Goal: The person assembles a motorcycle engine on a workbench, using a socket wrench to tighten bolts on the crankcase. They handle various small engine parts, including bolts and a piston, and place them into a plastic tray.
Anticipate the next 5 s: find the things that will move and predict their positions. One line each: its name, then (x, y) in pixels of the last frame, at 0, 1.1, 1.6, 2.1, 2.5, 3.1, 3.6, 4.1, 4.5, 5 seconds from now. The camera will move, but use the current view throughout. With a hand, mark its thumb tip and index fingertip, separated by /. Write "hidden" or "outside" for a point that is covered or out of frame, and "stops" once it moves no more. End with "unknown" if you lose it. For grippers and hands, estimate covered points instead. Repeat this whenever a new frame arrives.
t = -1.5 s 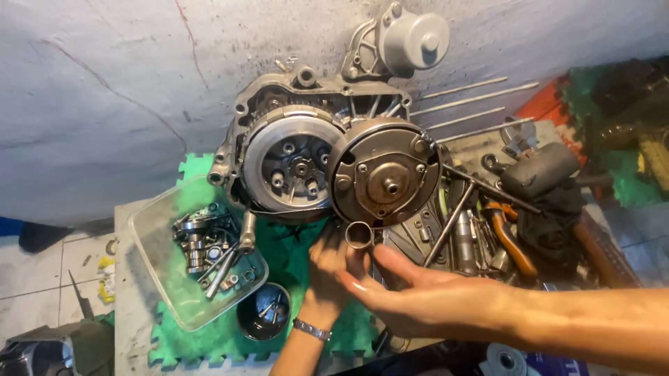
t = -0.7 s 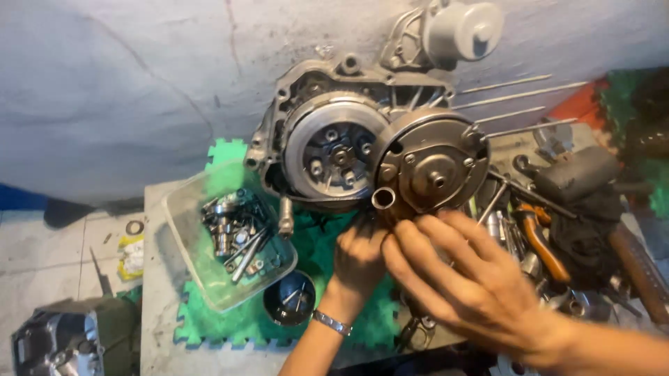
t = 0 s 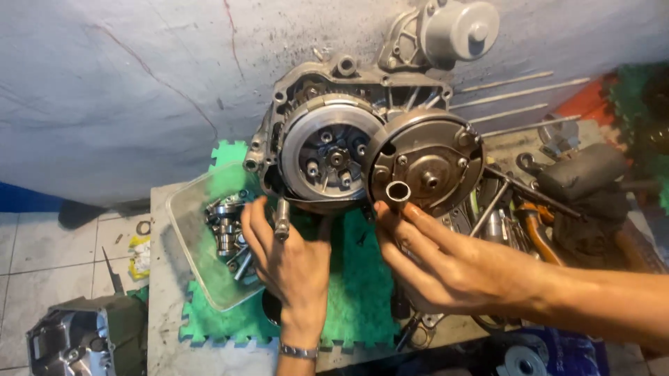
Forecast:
Y-shaped three-way socket wrench: (399, 225) (405, 241) (436, 264) (395, 255) (399, 252) (380, 253) (363, 234) (368, 231) (379, 250) (372, 265)
left hand: (322, 218)/(288, 207) (308, 208)/(279, 179) (308, 204)/(282, 182) (304, 219)/(299, 202) (313, 228)/(299, 218) (301, 214)/(291, 204) (306, 219)/(293, 210) (303, 218)/(293, 210) (297, 216)/(290, 206) (292, 222)/(287, 209)
right hand: (428, 268)/(393, 218) (405, 241)/(404, 222) (402, 263)/(445, 230) (415, 255)/(401, 235) (411, 265)/(406, 239) (399, 272)/(389, 243) (387, 253)/(378, 223) (381, 251)/(378, 225) (386, 259)/(373, 237) (373, 267)/(371, 245)

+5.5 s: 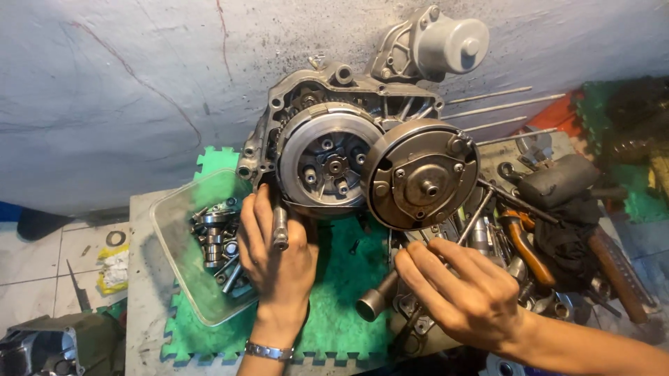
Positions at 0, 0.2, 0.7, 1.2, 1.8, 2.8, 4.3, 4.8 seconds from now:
Y-shaped three-way socket wrench: (410, 266) (399, 253) (404, 238) (406, 231) (399, 235) (400, 230) (407, 246) (409, 249)
left hand: (289, 223)/(283, 214) (289, 226)/(283, 214) (324, 242)/(297, 228) (386, 237)/(379, 231) (380, 244)/(378, 241) (385, 231)/(377, 229) (334, 217)/(317, 216) (342, 234)/(334, 242)
right hand: (418, 270)/(405, 247) (406, 259)/(392, 238) (405, 252)/(394, 228) (387, 246)/(388, 228) (400, 255)/(378, 227) (412, 264)/(399, 226) (437, 273)/(404, 251) (437, 270)/(403, 248)

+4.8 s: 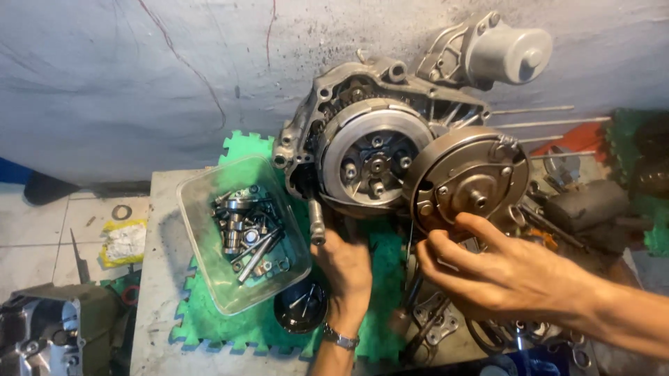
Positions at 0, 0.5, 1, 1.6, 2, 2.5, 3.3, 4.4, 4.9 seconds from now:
Y-shaped three-way socket wrench: (434, 251) (448, 284) (428, 260) stops
left hand: (351, 232)/(343, 240) (376, 235)/(360, 217) (381, 248)/(354, 233) (391, 255)/(383, 249) (408, 254)/(393, 253) (393, 223)/(391, 209) (372, 206)/(376, 200) (376, 205)/(379, 199) (379, 200)/(380, 198)
right hand: (454, 274)/(421, 250) (457, 306)/(444, 281) (415, 254)/(417, 232) (412, 221)/(405, 203) (386, 212)/(378, 196) (396, 212)/(389, 197) (401, 212)/(390, 202) (398, 216)/(388, 205) (406, 202)/(405, 189)

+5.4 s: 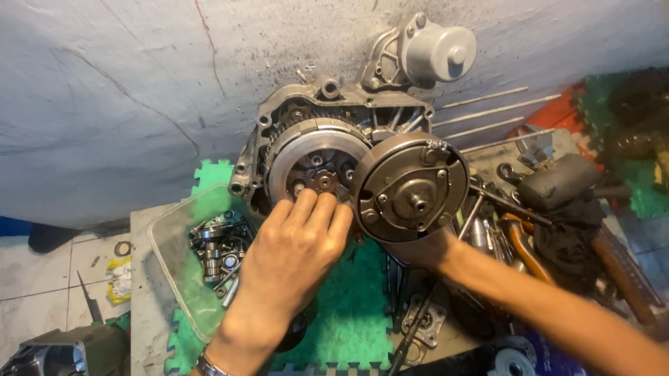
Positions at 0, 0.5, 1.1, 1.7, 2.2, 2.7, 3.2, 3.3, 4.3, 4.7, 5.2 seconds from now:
small dark bolt: (352, 254) (352, 254) (352, 254) hidden hidden hidden hidden hidden (353, 258) (322, 261) hidden
left hand: (330, 226)/(330, 223) (331, 228)/(332, 222) (328, 227)/(330, 225) (329, 233)/(328, 228) (322, 233)/(323, 229) (322, 234)/(323, 229) (327, 231)/(328, 225) (328, 230)/(329, 223) (267, 271)/(254, 270) (325, 274)/(322, 261) (321, 251)/(313, 242)
right hand: (383, 227)/(371, 217) (368, 229)/(363, 209) (380, 241)/(369, 230) (373, 222)/(372, 212) (381, 230)/(366, 220) (362, 223)/(359, 209) (400, 205)/(394, 191) (390, 213)/(383, 199) (375, 283)/(354, 266) (339, 278)/(329, 263) (389, 295)/(375, 283)

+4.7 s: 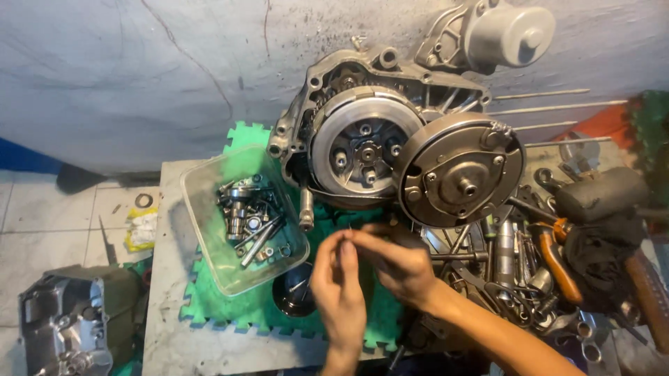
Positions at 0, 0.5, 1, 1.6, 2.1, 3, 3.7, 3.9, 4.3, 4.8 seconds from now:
left hand: (348, 248)/(345, 236) (346, 225)/(339, 215) (346, 211)/(322, 196) (344, 207)/(326, 193) (351, 215)/(326, 189) (356, 212)/(338, 213) (346, 209)/(345, 215) (351, 211)/(347, 215) (344, 203)/(345, 209) (343, 204)/(344, 212)
right hand: (361, 254)/(354, 237) (416, 275)/(406, 261) (364, 205)/(302, 178) (379, 190)/(309, 182) (364, 197)/(308, 186) (351, 225)/(334, 225) (333, 230)/(331, 221) (333, 234)/(337, 223) (339, 236)/(341, 227) (339, 232)/(343, 224)

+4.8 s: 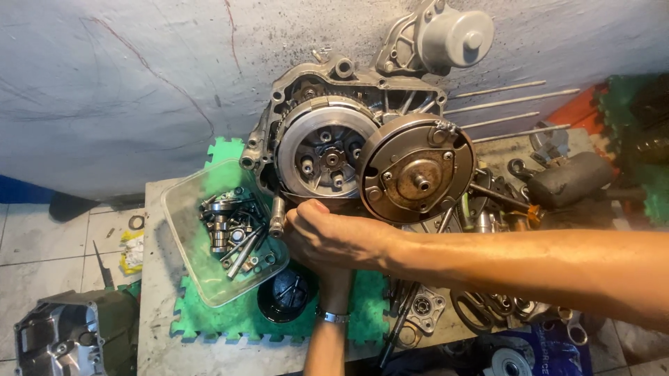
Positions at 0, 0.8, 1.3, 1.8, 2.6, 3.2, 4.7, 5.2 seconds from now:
Y-shaped three-way socket wrench: (403, 263) (403, 263) (403, 263) (403, 263) (415, 253) (419, 261) (362, 253) (362, 253)
clear plastic tray of engine parts: (226, 232) (226, 232) (226, 232) (226, 232) (226, 232) (218, 226) hidden (514, 225)
left hand: (316, 204)/(318, 211) (327, 215)/(314, 215) (319, 227)/(313, 214) (313, 225)/(304, 215) (291, 272)/(275, 262) (197, 272)/(150, 248) unknown
right hand: (314, 231)/(317, 222) (318, 234)/(322, 221) (326, 243)/(297, 220) (342, 263)/(346, 234) (442, 273)/(415, 259) (425, 288)/(420, 274) unknown

